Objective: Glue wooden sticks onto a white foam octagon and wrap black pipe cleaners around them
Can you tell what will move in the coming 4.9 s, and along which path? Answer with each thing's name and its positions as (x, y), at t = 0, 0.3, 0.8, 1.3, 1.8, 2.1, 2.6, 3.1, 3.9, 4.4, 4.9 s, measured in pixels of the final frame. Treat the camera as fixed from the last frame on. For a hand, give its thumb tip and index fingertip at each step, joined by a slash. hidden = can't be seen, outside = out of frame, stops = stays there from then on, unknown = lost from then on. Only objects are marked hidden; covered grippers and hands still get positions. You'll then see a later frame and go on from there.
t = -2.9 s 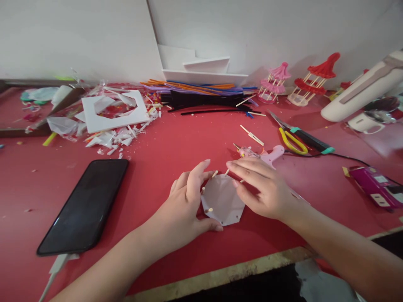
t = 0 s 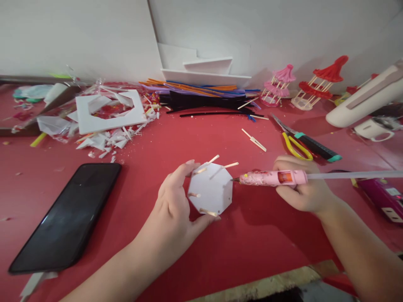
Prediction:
white foam octagon: (211, 190) (208, 187) (207, 189) (207, 188) (207, 188) (207, 189) (218, 201) stops
pink hot glue gun: (272, 178) (277, 177) (271, 188) (269, 189) (269, 187) (273, 180) (256, 160) stops
short wooden stick: (259, 143) (259, 143) (259, 143) (259, 143) (259, 143) (259, 143) (259, 143) (256, 138) (232, 177) stops
left hand: (211, 210)/(191, 164) (209, 208)/(189, 163) (206, 209)/(180, 161) (208, 208)/(183, 161) (207, 208)/(182, 161) (207, 209)/(182, 161) (215, 227)/(190, 167) (215, 234)/(200, 168) (221, 228)/(200, 168) (219, 225)/(205, 171) (222, 227)/(203, 170)
right hand: (280, 183)/(287, 186) (280, 181)/(278, 181) (275, 189)/(278, 193) (276, 189)/(281, 194) (276, 188)/(282, 193) (280, 181)/(283, 185) (277, 155)/(258, 151) (258, 144)/(256, 141) (238, 175)/(236, 171) (239, 178)/(234, 178) (237, 178)/(233, 180)

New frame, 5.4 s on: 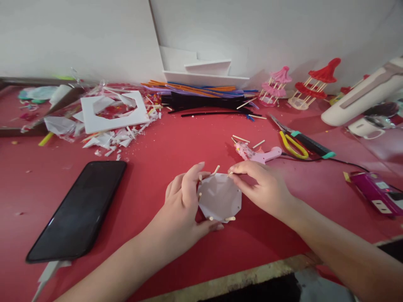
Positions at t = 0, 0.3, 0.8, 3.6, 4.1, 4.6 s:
white foam octagon: (220, 198) (220, 198) (218, 200) (215, 191) stops
pink hot glue gun: (255, 154) (255, 154) (255, 154) hidden (271, 180) (272, 179)
short wooden stick: (230, 174) (216, 164) stops
short wooden stick: (241, 138) (241, 138) (241, 128) (233, 171) stops
left hand: (222, 221)/(205, 166) (223, 228)/(204, 166) (216, 223)/(201, 164) (216, 212)/(196, 163) stops
right hand: (236, 175)/(232, 176) (248, 146)/(245, 136) (249, 134)/(243, 133) unknown

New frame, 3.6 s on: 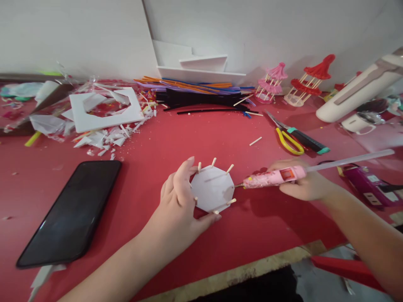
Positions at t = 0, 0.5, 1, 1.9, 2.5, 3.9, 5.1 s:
pink hot glue gun: hidden (268, 177) (269, 176) (258, 164) (252, 157) stops
short wooden stick: (256, 141) (256, 141) (256, 141) (256, 141) (255, 142) (242, 187) (240, 189)

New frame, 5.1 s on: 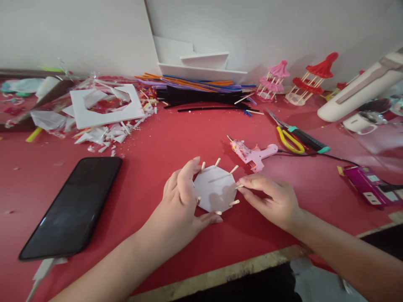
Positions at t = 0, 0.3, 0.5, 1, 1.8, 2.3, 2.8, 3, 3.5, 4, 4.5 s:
short wooden stick: (239, 186) (245, 199) stops
left hand: (217, 213)/(198, 160) (218, 219)/(191, 157) (210, 224)/(184, 169) (205, 230)/(190, 177) (200, 217)/(189, 178) (200, 216)/(191, 180) (201, 213)/(194, 182) stops
right hand: (244, 189)/(240, 188) (242, 192)/(242, 174) (248, 201)/(251, 175) (239, 225)/(244, 183) (228, 218)/(243, 167) (235, 219)/(245, 179) (237, 222)/(229, 224) (237, 224)/(231, 228) (235, 224)/(231, 230) (236, 228)/(232, 226) (252, 208)/(249, 204)

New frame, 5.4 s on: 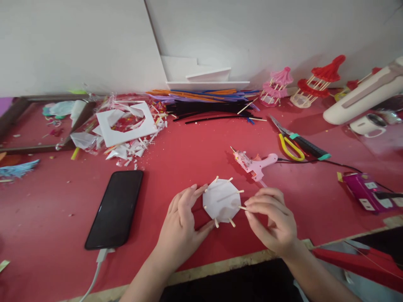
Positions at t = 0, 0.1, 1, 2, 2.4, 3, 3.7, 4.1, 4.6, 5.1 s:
short wooden stick: (244, 208) (244, 212) (244, 212) (244, 212) (244, 212) (244, 212) (244, 212) (244, 212) (244, 212) (234, 205)
left hand: (212, 216)/(202, 191) (211, 216)/(202, 191) (211, 217)/(202, 190) (211, 219)/(201, 190) (210, 217)/(201, 191) (210, 217)/(201, 191) (209, 217)/(201, 191) (210, 217)/(202, 190) (214, 220)/(193, 184) (211, 216)/(199, 185)
right hand: (251, 209)/(250, 209) (256, 203)/(253, 198) (249, 193)/(243, 193) (236, 181)/(231, 183) (236, 180)/(233, 181) (236, 181)/(232, 183) (238, 179)/(232, 182) (239, 180)/(230, 181) (253, 215)/(247, 209) (245, 214)/(236, 211)

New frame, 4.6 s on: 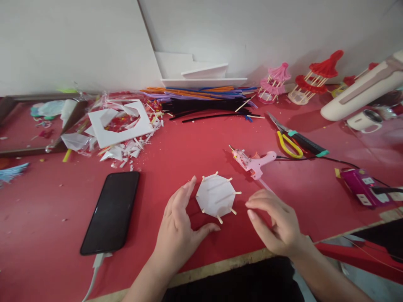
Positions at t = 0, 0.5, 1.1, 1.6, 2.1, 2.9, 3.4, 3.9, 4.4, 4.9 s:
pink hot glue gun: (253, 163) (253, 163) (253, 163) (253, 163) (253, 163) (253, 163) (253, 163) (253, 163) (253, 162) (285, 140)
short wooden stick: (234, 211) (234, 205) (234, 203) (233, 203) (240, 202) (235, 207) (235, 207) (225, 217) stops
left hand: (213, 220)/(191, 184) (211, 216)/(198, 185) (207, 214)/(198, 186) (208, 213)/(197, 186) (212, 216)/(198, 187) (214, 216)/(200, 185) (214, 217)/(198, 186) (215, 221)/(196, 186) (209, 216)/(194, 188) (208, 212)/(193, 186)
right hand: (253, 214)/(247, 209) (245, 213)/(235, 211) (241, 211)/(236, 213) (241, 211)/(236, 208) (236, 218)/(233, 212) (240, 210)/(233, 208) (240, 209)/(232, 207) (258, 212)/(250, 211) (265, 164)/(257, 157) (275, 155)/(274, 147)

